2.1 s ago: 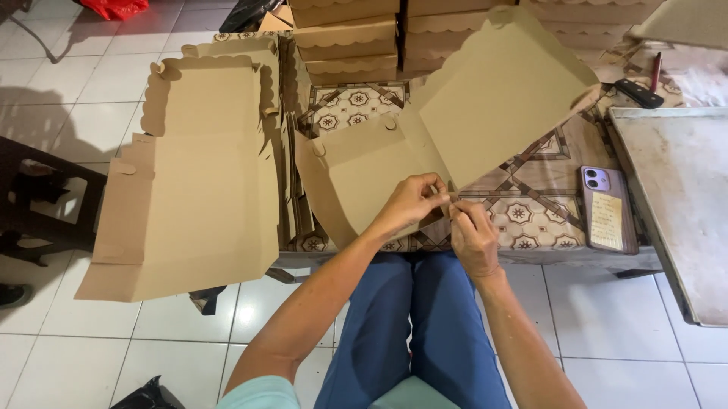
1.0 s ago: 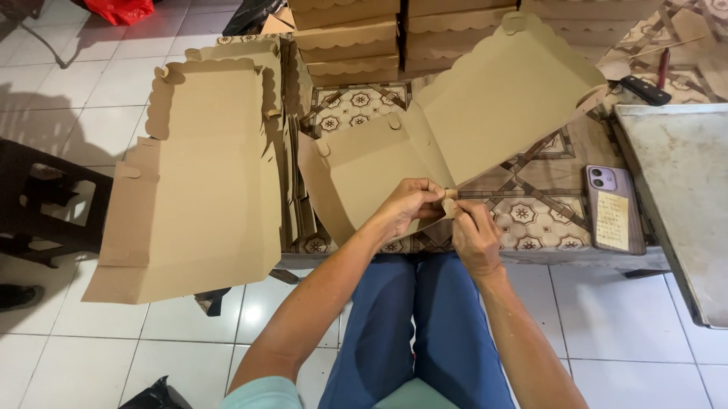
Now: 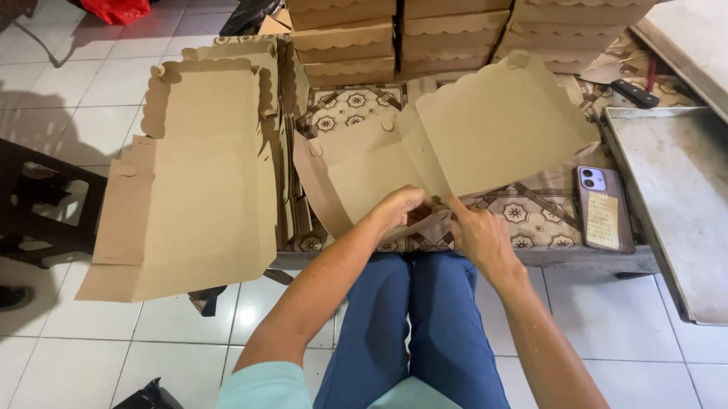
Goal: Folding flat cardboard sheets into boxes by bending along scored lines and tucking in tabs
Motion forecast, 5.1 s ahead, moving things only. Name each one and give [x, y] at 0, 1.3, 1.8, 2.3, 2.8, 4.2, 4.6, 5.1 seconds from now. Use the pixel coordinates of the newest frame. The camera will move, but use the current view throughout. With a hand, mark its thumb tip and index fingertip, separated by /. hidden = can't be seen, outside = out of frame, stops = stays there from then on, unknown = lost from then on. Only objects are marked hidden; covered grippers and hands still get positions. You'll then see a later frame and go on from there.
brown cardboard box with scalloped lid: [428, 150] [432, 159] [435, 151] [428, 147] [376, 178] [388, 185] [390, 187] [393, 189]
left hand: [429, 206]/[433, 204] [428, 220]/[425, 222] [549, 168]/[528, 154] [531, 123]/[530, 120] [409, 221]/[409, 212] [446, 216]/[448, 216] [442, 218]/[443, 216] [445, 222]/[446, 221]
right hand: [455, 226]/[448, 202] [452, 225]/[439, 221] [455, 225]/[460, 222] [448, 245]/[453, 233] [436, 226]/[441, 194] [462, 210]/[467, 212] [456, 216]/[459, 215] [457, 218]/[457, 219]

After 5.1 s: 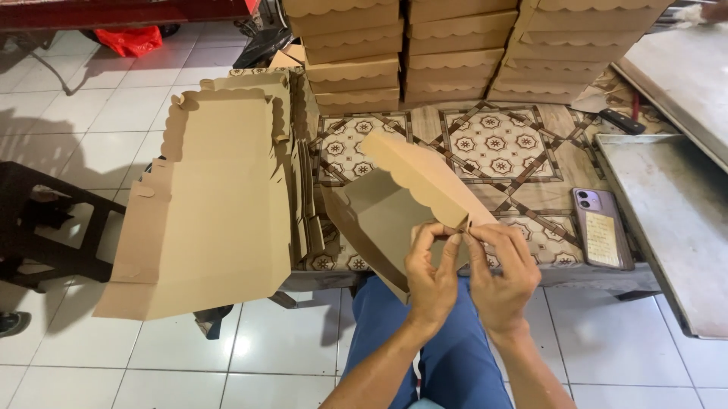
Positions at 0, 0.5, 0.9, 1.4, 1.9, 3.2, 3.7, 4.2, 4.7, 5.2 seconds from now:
brown cardboard box with scalloped lid: [407, 204] [408, 204] [407, 200] [417, 197] [437, 193] [412, 178] [403, 180] stops
left hand: [456, 235]/[457, 234] [458, 233]/[459, 237] [458, 230]/[449, 229] [459, 233]/[464, 225] [352, 227]/[351, 220] [446, 251]/[448, 250] [454, 270]/[466, 269] [468, 258]/[473, 264] [474, 253]/[482, 251] [482, 237]/[485, 238]
right hand: [468, 230]/[468, 231] [462, 234]/[465, 231] [461, 239]/[457, 230] [457, 237]/[471, 207] [518, 171]/[524, 201] [481, 284]/[479, 282] [515, 260]/[517, 259] [483, 272]/[488, 260] [490, 267]/[486, 276] [492, 251]/[490, 264]

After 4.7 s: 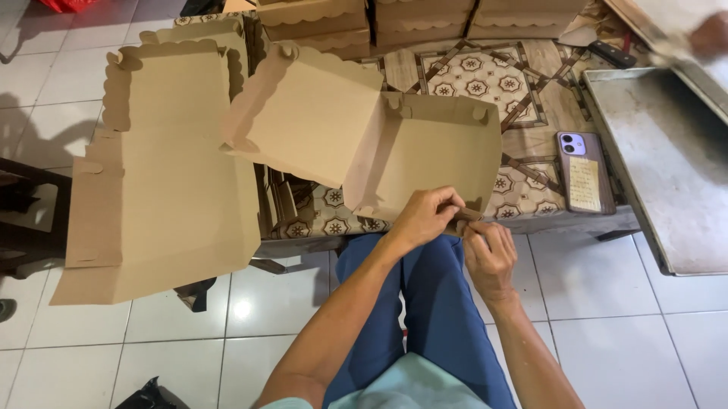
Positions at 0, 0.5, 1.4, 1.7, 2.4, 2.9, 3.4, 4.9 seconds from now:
left hand: [454, 211]/[463, 208] [463, 193]/[465, 194] [460, 197]/[460, 199] [460, 198]/[462, 201] [469, 199]/[468, 205] [478, 194]/[468, 194] [438, 162]/[434, 173] [403, 197]/[402, 196]
right hand: [471, 224]/[466, 234] [472, 208]/[470, 221] [478, 204]/[475, 218] [477, 205]/[475, 220] [483, 210]/[480, 211] [481, 208]/[479, 197] [485, 207]/[481, 205] [407, 210]/[411, 223]

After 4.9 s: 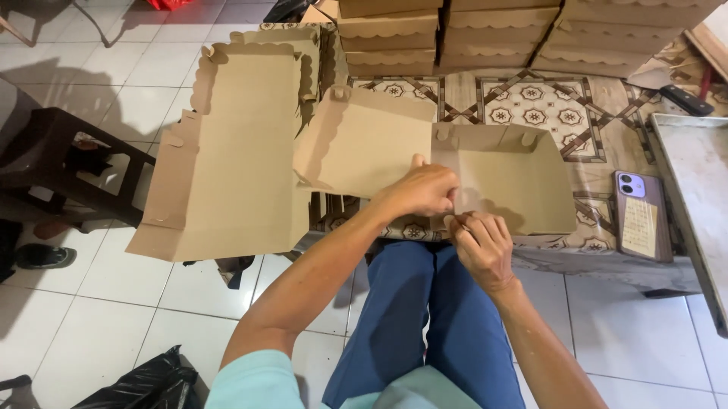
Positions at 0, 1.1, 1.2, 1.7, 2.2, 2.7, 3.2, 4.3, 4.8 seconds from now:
brown cardboard box with scalloped lid: [435, 153] [435, 160] [436, 161] [440, 159] [445, 163] [443, 160] stops
left hand: [449, 209]/[448, 208] [440, 206]/[441, 214] [442, 205]/[442, 213] [452, 204]/[449, 208] [462, 209]/[459, 216] [445, 204]/[452, 214] [466, 204]/[463, 201] [371, 212]/[370, 215] [366, 213]/[366, 215]
right hand: [454, 220]/[456, 233] [448, 222]/[448, 227] [448, 220]/[451, 229] [455, 216]/[453, 222] [465, 221]/[462, 228] [468, 231]/[466, 217] [471, 226]/[464, 226] [384, 224]/[381, 234] [374, 220]/[376, 232]

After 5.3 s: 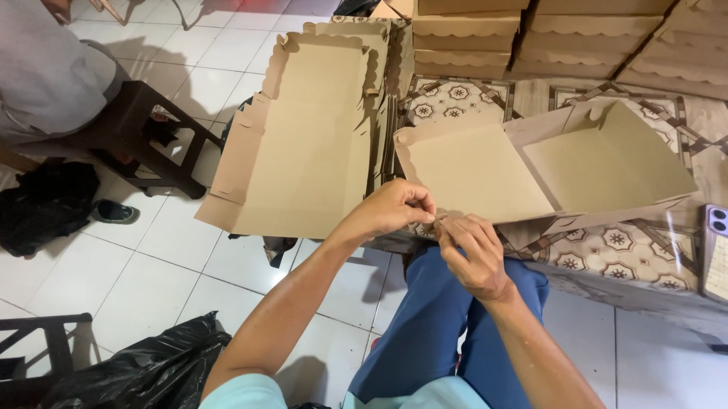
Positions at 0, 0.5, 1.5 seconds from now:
left hand: [433, 219]/[434, 220] [435, 221]/[437, 220] [395, 212]/[403, 210]
right hand: [442, 226]/[441, 241] [443, 218]/[442, 231] [422, 217]/[428, 224]

